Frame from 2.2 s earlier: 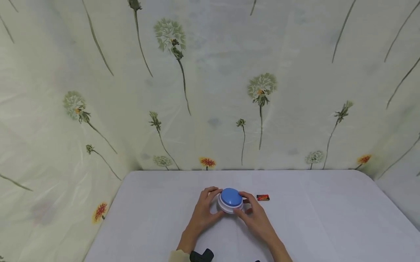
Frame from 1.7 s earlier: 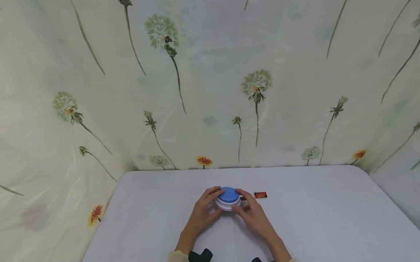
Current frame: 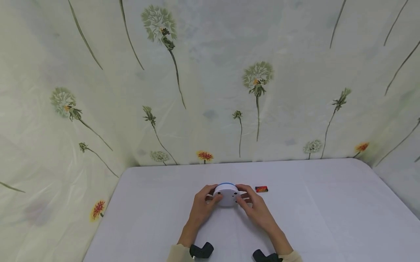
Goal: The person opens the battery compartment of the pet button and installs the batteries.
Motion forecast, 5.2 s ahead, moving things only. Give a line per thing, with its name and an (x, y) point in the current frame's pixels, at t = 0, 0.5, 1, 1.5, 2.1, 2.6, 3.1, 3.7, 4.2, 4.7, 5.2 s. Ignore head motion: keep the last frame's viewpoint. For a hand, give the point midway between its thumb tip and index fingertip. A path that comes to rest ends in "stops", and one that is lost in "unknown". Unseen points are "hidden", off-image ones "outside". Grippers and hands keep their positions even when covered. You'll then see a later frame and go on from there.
left hand: (229, 189) (232, 191) stops
right hand: (242, 190) (244, 189) (244, 189) (244, 190) (243, 190) (241, 196) (239, 198) (238, 200) stops

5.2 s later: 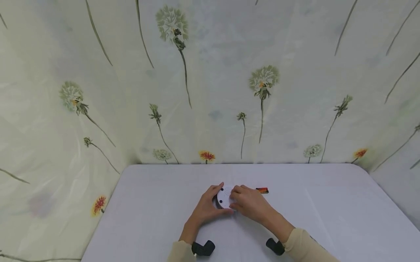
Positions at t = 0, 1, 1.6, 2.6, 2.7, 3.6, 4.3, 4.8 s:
white battery cover: (228, 202) (227, 202) (227, 202) (229, 201) (229, 201) (228, 202) (232, 203) (236, 205)
right hand: (238, 201) (239, 203) (239, 203) (238, 201) (238, 201) (239, 205) (244, 205) (248, 208)

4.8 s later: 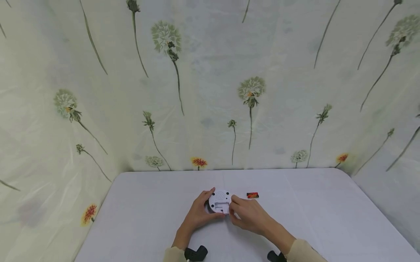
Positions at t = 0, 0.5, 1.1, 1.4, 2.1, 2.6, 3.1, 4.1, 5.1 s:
white battery cover: (227, 209) (230, 212) (234, 219) (234, 222) (234, 229) (234, 229) (235, 229) (239, 230) (239, 230)
right hand: (239, 212) (242, 216) (246, 222) (246, 225) (245, 231) (245, 230) (246, 225) (261, 194) (260, 196)

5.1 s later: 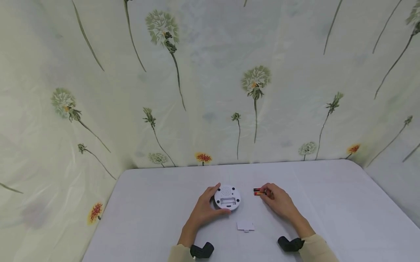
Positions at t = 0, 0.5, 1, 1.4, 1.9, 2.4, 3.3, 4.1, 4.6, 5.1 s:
red and black battery: (260, 194) (260, 194) (259, 194) (257, 194) (254, 194) (248, 194) (239, 198) (234, 199) (231, 199) (228, 200)
right hand: (267, 192) (267, 193) (265, 194) (265, 194) (261, 193) (256, 192) (246, 195) (242, 197) (239, 198) (236, 198)

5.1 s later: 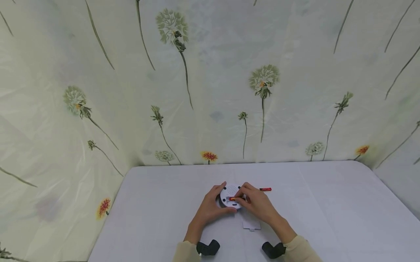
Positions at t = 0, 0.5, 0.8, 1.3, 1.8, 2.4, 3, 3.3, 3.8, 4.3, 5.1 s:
right hand: (242, 197) (242, 197) (241, 198) (241, 197) (241, 197) (239, 197) (240, 197) (252, 190) (268, 186) stops

